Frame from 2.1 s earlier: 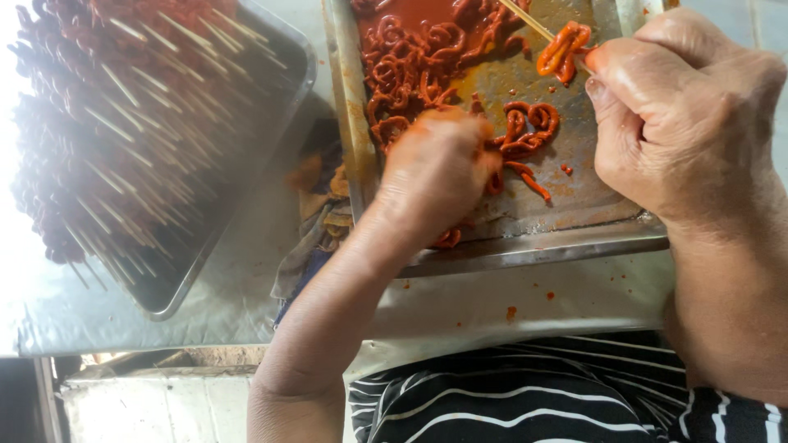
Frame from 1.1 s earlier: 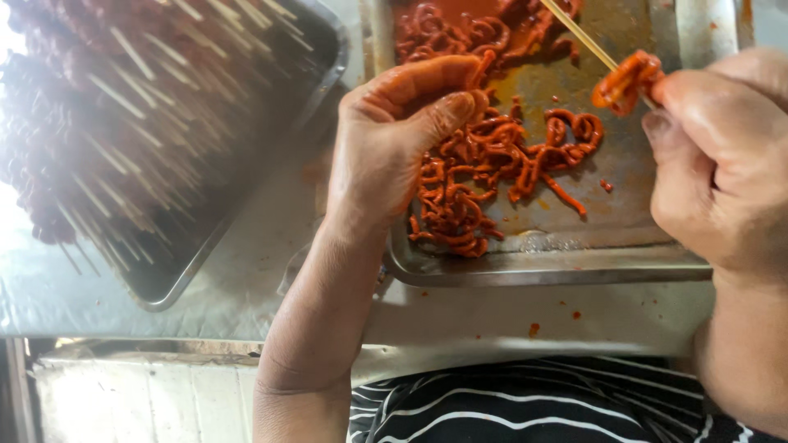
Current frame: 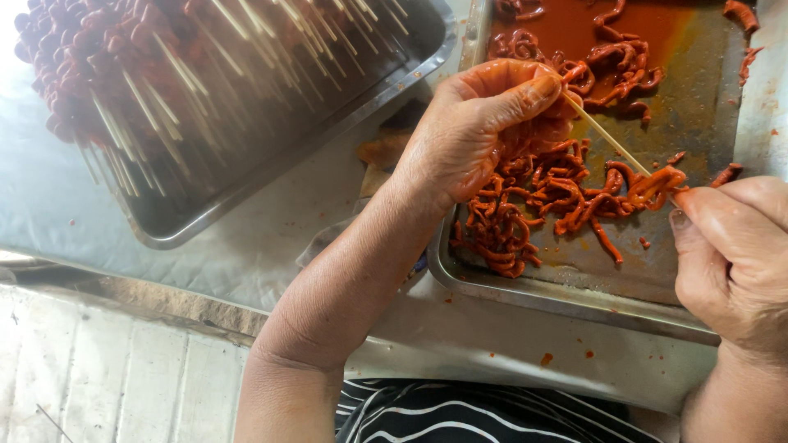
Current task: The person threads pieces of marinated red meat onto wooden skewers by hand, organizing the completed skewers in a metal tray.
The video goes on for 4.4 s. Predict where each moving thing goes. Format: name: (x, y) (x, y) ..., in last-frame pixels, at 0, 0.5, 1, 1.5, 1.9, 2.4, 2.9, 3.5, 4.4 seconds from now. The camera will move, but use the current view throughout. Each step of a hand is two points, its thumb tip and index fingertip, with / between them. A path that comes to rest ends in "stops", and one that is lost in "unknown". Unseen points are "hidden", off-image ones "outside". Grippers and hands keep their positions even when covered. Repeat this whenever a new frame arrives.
short strand of red marinated meat: (561, 96) (584, 88) (588, 93) (577, 104) stops
left hand: (538, 80)/(557, 80) (559, 91)/(573, 78) (552, 85)/(560, 94) (537, 75)/(549, 57) (545, 83)/(553, 64) (553, 96)/(559, 68) (551, 103)/(567, 75) (550, 91)/(545, 61) (537, 82)/(549, 64)
right hand: (685, 212)/(684, 203) (667, 202)/(679, 198) (675, 204)/(682, 198) (673, 207)/(680, 202) (673, 204)/(682, 203) (671, 210)/(677, 207) (678, 213)/(683, 207) stops

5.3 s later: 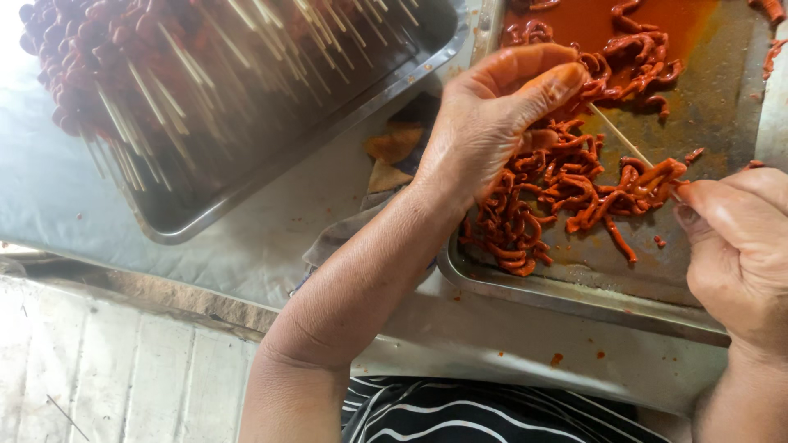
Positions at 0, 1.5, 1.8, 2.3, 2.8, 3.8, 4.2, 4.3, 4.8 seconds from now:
wooden skewer with red meat: (651, 167) (705, 130) (705, 138) (700, 134) (657, 153) (644, 160) (658, 147) (658, 148) (643, 151)
short strand of red marinated meat: (587, 91) (715, 137) (716, 141) (712, 140) (669, 162) (655, 168) (665, 159) (665, 158) (652, 161)
long strand of red marinated meat: hidden hidden (584, 184) (593, 133) (568, 93) (574, 113) (600, 94) (601, 93) (585, 91)
left hand: (563, 84)/(568, 62) (596, 180)/(626, 163) (577, 184)/(588, 181) (590, 125)/(600, 109) (547, 63)/(566, 49) (571, 88)/(588, 86) (592, 86)/(582, 97) (579, 84)/(583, 104) (549, 72)/(566, 65)
right hand: (681, 204)/(684, 201) (743, 209)/(743, 199) (738, 206)/(741, 196) (729, 207)/(730, 198) (710, 213)/(710, 206) (690, 208)/(693, 203) (692, 206)/(697, 199) (694, 206)/(698, 198) (686, 210)/(690, 203)

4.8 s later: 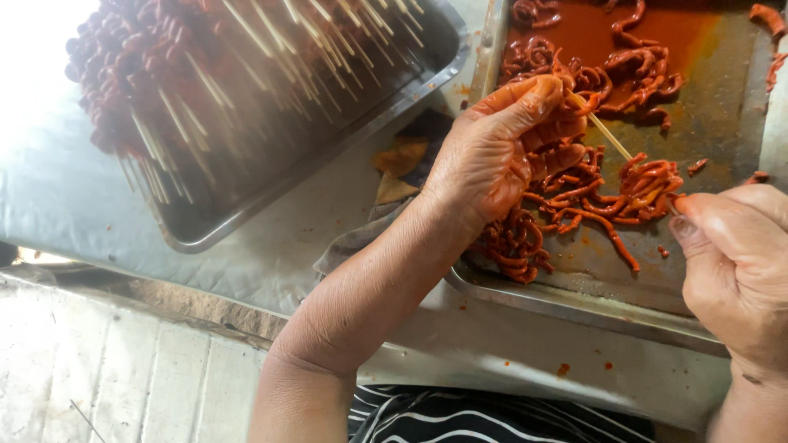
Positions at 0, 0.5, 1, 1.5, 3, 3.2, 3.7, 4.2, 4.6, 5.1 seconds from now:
wooden skewer with red meat: (635, 164) (640, 168) (647, 170) (650, 164) (655, 155) (652, 159) (649, 165) (651, 166) (654, 164) (651, 170)
short strand of red marinated meat: (644, 174) (648, 177) (656, 177) (660, 172) (664, 164) (659, 166) (658, 174) (659, 174) (664, 172) (661, 178)
long strand of red marinated meat: (575, 107) (579, 110) (585, 102) (586, 95) (604, 96) (597, 98) (597, 101) (594, 106) (599, 106) (593, 118)
left hand: (539, 90)/(556, 82) (551, 96)/(565, 88) (564, 109)/(575, 77) (550, 97)/(560, 74) (563, 108)/(568, 117) (549, 99)/(567, 87) (546, 92)/(556, 76) (559, 106)/(564, 84) (563, 98)/(572, 88) (560, 107)/(572, 100)
right hand: (679, 221)/(684, 214) (685, 215)/(686, 213) (687, 224)/(695, 217) (700, 225)/(697, 215) (691, 221)/(698, 215) (692, 222)/(696, 215) (696, 220)/(696, 213) (694, 212)/(698, 209) stops

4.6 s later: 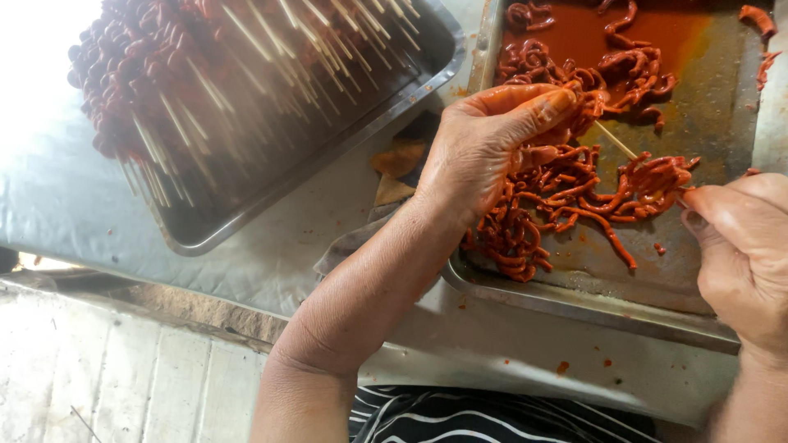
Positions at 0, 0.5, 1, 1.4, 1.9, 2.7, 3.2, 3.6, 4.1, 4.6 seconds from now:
wooden skewer with red meat: (642, 164) (638, 169) (637, 175) (639, 170) (634, 170) (630, 179) (643, 158) (639, 161) (626, 173) (623, 171)
short strand of red marinated meat: (651, 171) (648, 177) (647, 183) (648, 179) (643, 178) (640, 188) (651, 168) (648, 171) (636, 180) (633, 178)
long strand of red marinated meat: (587, 107) (582, 118) (580, 119) (581, 116) (572, 117) (572, 129) (599, 109) (593, 111) (578, 126) (577, 125)
left hand: (552, 99)/(561, 90) (549, 108)/(561, 101) (555, 109)/(569, 69) (559, 132)/(578, 99) (536, 96)/(542, 70) (554, 118)/(557, 100) (551, 105)/(559, 84) (533, 97)/(545, 77) (538, 95)/(546, 81) (546, 103)/(562, 85)
right hand: (690, 210)/(690, 209) (686, 211)/(690, 208) (681, 222)/(690, 216) (688, 224)/(692, 217) (688, 225)/(681, 217) (678, 232)/(674, 223) (683, 224)/(683, 217) (689, 226)/(686, 220) (675, 229)/(672, 221) (671, 225)/(665, 217)

